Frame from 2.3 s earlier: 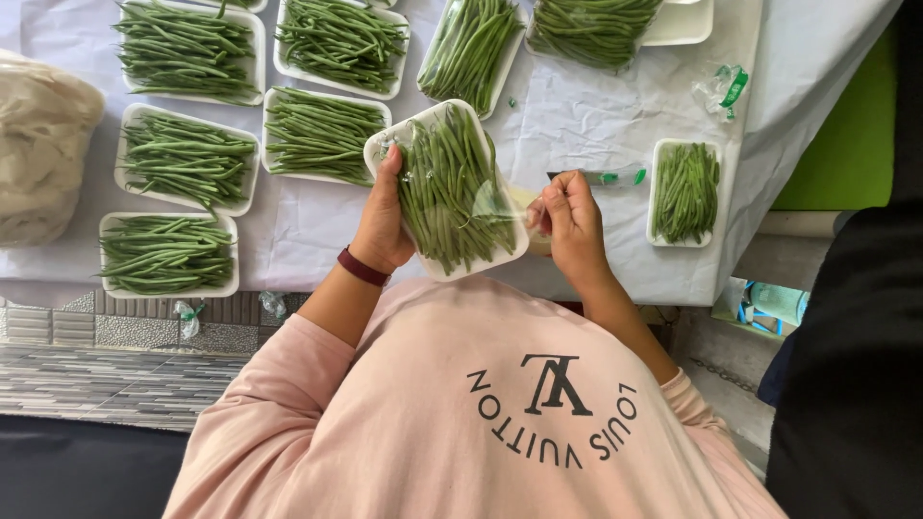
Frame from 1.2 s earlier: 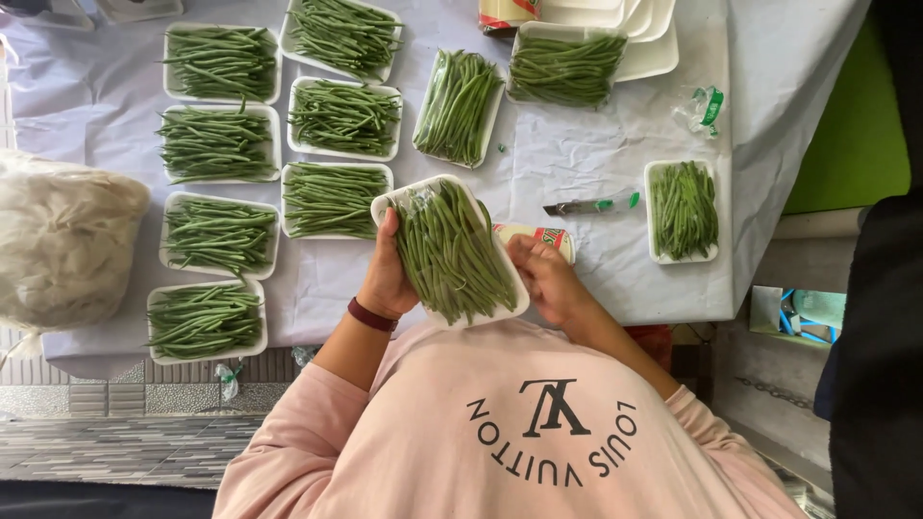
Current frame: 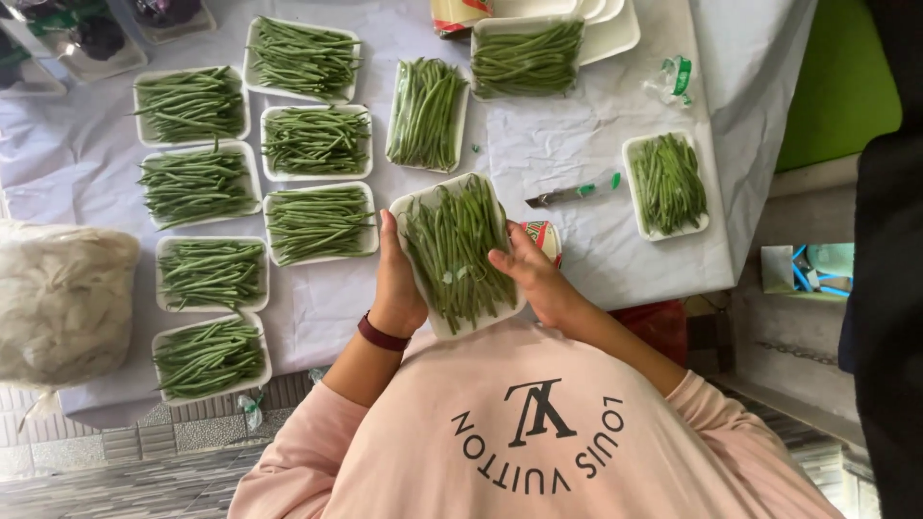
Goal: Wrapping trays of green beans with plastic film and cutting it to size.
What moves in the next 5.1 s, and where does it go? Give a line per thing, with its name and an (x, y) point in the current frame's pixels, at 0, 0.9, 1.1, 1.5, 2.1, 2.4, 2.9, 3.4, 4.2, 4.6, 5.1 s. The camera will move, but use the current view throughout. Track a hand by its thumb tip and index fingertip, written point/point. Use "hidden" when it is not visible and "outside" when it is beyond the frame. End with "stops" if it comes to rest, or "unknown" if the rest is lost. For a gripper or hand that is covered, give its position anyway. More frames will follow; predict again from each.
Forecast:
white foam tray of green beans: (457, 255) (469, 264) (472, 263) (474, 263) (470, 263) (458, 257) (465, 260) (539, 215) (676, 177) stops
roll of plastic film with red labels: (537, 242) (537, 242) (537, 242) (537, 242) (537, 242) (537, 242) (537, 242) (537, 242) (537, 242) (451, 267) (446, 277)
left hand: (380, 200)/(449, 201) (399, 203)/(470, 211) (402, 207)/(469, 214) (401, 206)/(468, 214) (396, 210)/(462, 216) (389, 208)/(458, 208) (396, 209)/(454, 209) (419, 227)/(450, 216) (376, 281)/(380, 277) (337, 251)/(335, 249) (326, 252)/(321, 252)
right hand: (490, 251)/(484, 220) (511, 218)/(512, 214) (511, 221)/(518, 215) (515, 226)/(523, 220) (518, 225)/(521, 226) (495, 254)/(488, 223) (486, 259)/(496, 207) (584, 198)/(571, 196) (649, 153)/(654, 139) (509, 262)/(504, 220) (507, 285)/(505, 236)

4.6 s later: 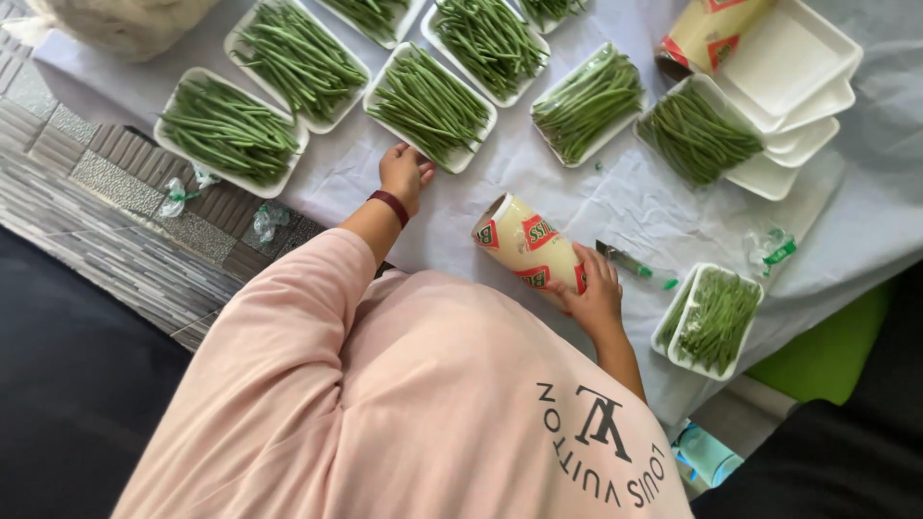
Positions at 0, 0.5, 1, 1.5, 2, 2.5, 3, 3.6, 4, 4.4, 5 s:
white foam tray of green beans: (430, 107) (432, 106) (460, 121) (601, 180) (610, 247) (634, 226) (633, 235) (659, 228) (663, 222) (667, 218) (736, 282)
roll of plastic film with red labels: (531, 251) (524, 255) (538, 261) (606, 294) (606, 294) (606, 294) (606, 294) (606, 294) (606, 294) (606, 294) (595, 274)
left hand: (418, 146)/(414, 141) (407, 138)/(401, 133) (415, 147)/(414, 136) (540, 192)/(539, 179) (578, 144)/(615, 195) (565, 136)/(600, 178) (561, 146)/(602, 188) (563, 143)/(606, 187) (561, 134)/(612, 178) (568, 153)/(625, 175) (532, 302)/(608, 250)
right hand: (553, 280)/(576, 245) (539, 297)/(569, 258) (581, 238)/(576, 223) (663, 223)/(644, 196) (685, 239)/(658, 222) (642, 297)/(651, 286) (630, 280)/(637, 277) (549, 256)/(545, 269) (552, 261)/(553, 259) (705, 267)/(679, 230) (773, 330)/(753, 280)

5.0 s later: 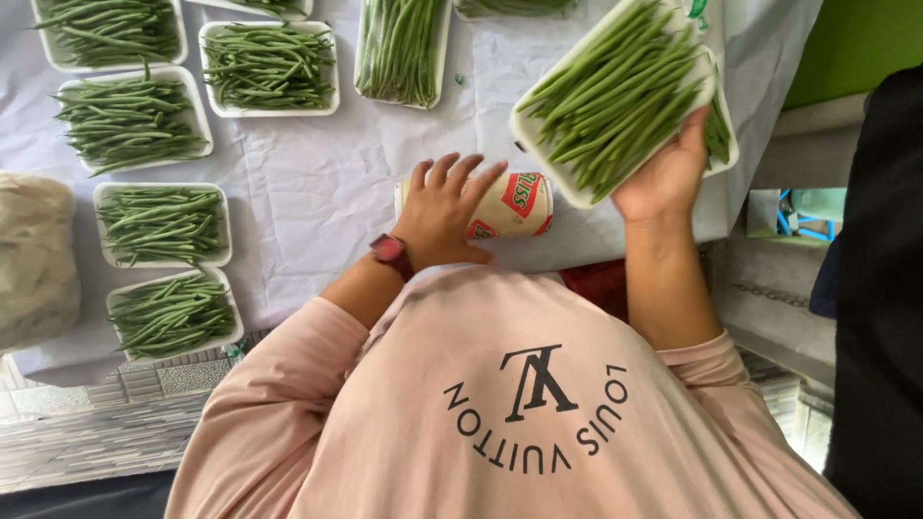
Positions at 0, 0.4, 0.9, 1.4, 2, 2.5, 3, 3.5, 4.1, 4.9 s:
white foam tray of green beans: (616, 98) (653, 130) (630, 127) (616, 133) (521, 118) (481, 137) (465, 142) (458, 180) stops
roll of plastic film with red labels: (483, 205) (465, 240) (465, 237) (467, 237) (452, 236) (468, 237) (456, 253) stops
left hand: (478, 255)/(497, 161) (454, 275)/(471, 201) (441, 228)/(446, 222) (430, 217)/(434, 220) (472, 248)/(478, 248) (510, 239)/(519, 240) (531, 207)/(535, 207) (460, 59)/(453, 71) (445, 62)/(435, 89) (447, 63)/(433, 82)
right hand: (704, 103)/(649, 69) (732, 144)/(686, 111) (710, 137)/(668, 106) (698, 142)/(657, 111) (595, 97)/(539, 95) (541, 100)/(491, 112) (521, 111)/(482, 122) (505, 131)/(457, 145) (478, 117)/(473, 104) (484, 90)/(485, 97)

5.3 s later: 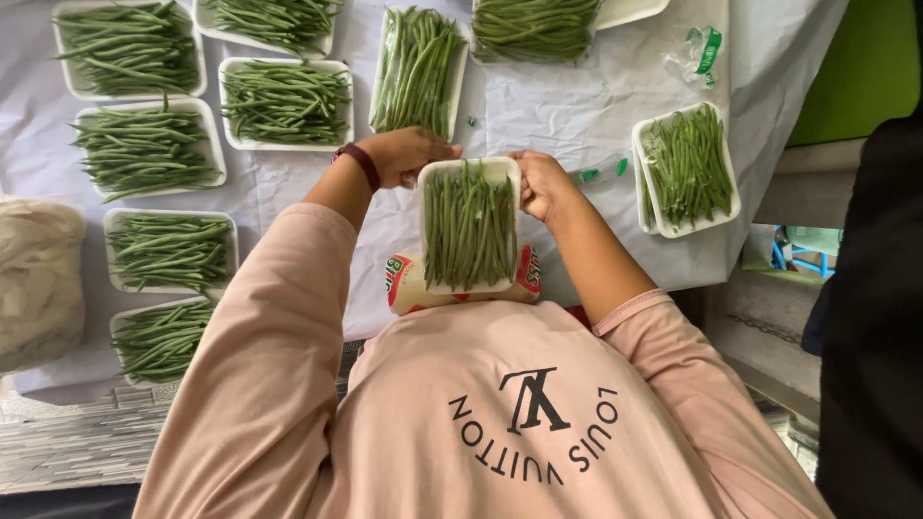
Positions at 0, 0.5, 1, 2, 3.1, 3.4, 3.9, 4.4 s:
white foam tray of green beans: (469, 225) (465, 244) (470, 238) (479, 240) (487, 269) (483, 272) (489, 279) (488, 283)
roll of plastic film with red labels: (461, 291) (461, 291) (461, 291) hidden (475, 170) stops
left hand: (438, 174)/(459, 157) (455, 188)/(458, 192) (417, 168)/(470, 185) (435, 156)/(488, 193) (439, 205)/(482, 231) (439, 203)/(482, 236) (444, 207)/(489, 239) (440, 213)/(478, 232)
right hand: (506, 164)/(509, 158) (509, 216)/(491, 195) (505, 213)/(497, 202) (515, 184)/(506, 184) (537, 140)/(547, 124) (566, 205)/(538, 219) (537, 183)/(483, 204) (504, 214)/(480, 207)

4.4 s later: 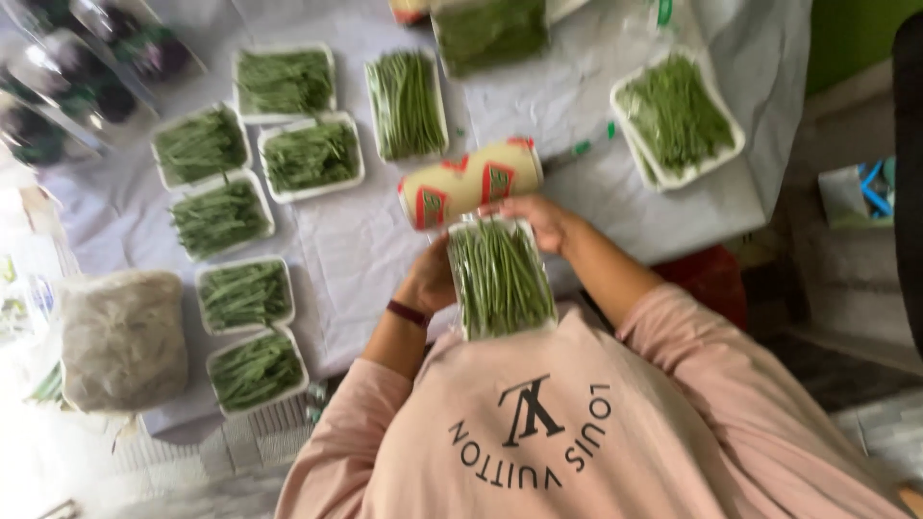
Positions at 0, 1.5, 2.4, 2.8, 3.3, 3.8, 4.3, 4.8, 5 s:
white foam tray of green beans: (500, 277) (503, 279) (487, 274) (477, 275) (474, 263) (472, 270) (462, 268) (440, 267) (433, 273)
green utility knife: (578, 148) (578, 148) (566, 135) (598, 177) (550, 134) (528, 146) (562, 148) (587, 129) (502, 142)
left hand: (438, 220)/(480, 232) (438, 197)/(472, 196) (452, 212)/(467, 199) (445, 207)/(459, 193) (449, 192)/(470, 196) (448, 195)/(468, 187) (437, 190)/(465, 185) (428, 196)/(439, 207) (427, 202)/(441, 221)
right hand: (501, 211)/(481, 211) (502, 211)/(482, 210) (553, 155)/(543, 145) (577, 179)/(581, 178) (547, 148)/(541, 129) (512, 175)/(492, 168) (567, 168)/(534, 184) (586, 137)/(579, 109) (501, 195)/(479, 159)

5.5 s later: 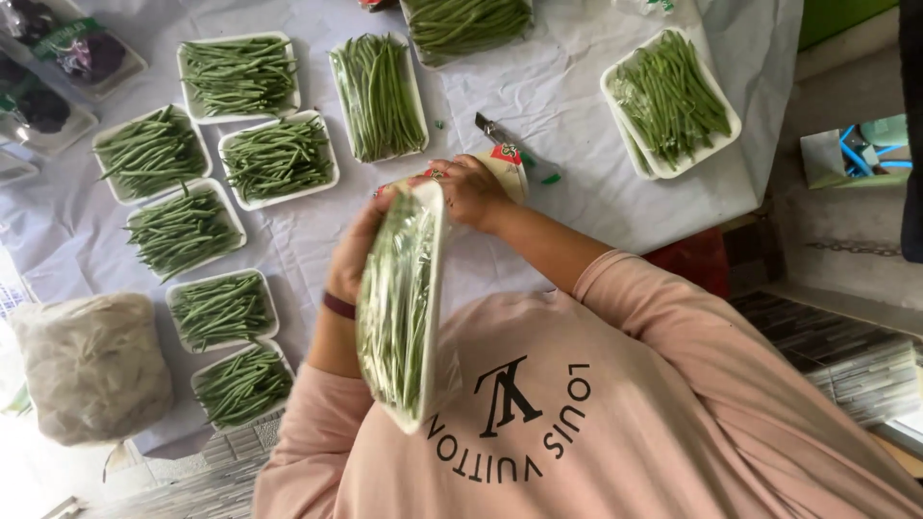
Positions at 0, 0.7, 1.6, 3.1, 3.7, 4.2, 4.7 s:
white foam tray of green beans: (401, 303) (453, 266) (475, 253) (463, 258) (470, 262) (476, 266) (415, 255)
roll of plastic film with red labels: (461, 180) (424, 198) stops
left hand: (385, 199)/(410, 199) (390, 216)/(422, 193) (382, 208)/(428, 180) (417, 212)/(439, 213) (420, 215)/(443, 221) (417, 219)/(443, 216) (336, 240)/(403, 221)
right hand: (434, 202)/(425, 199) (463, 183)/(448, 194) (494, 158)/(486, 164) (537, 163)/(542, 165) (532, 169)/(545, 153) (493, 222)/(502, 205) (492, 221)/(483, 226)

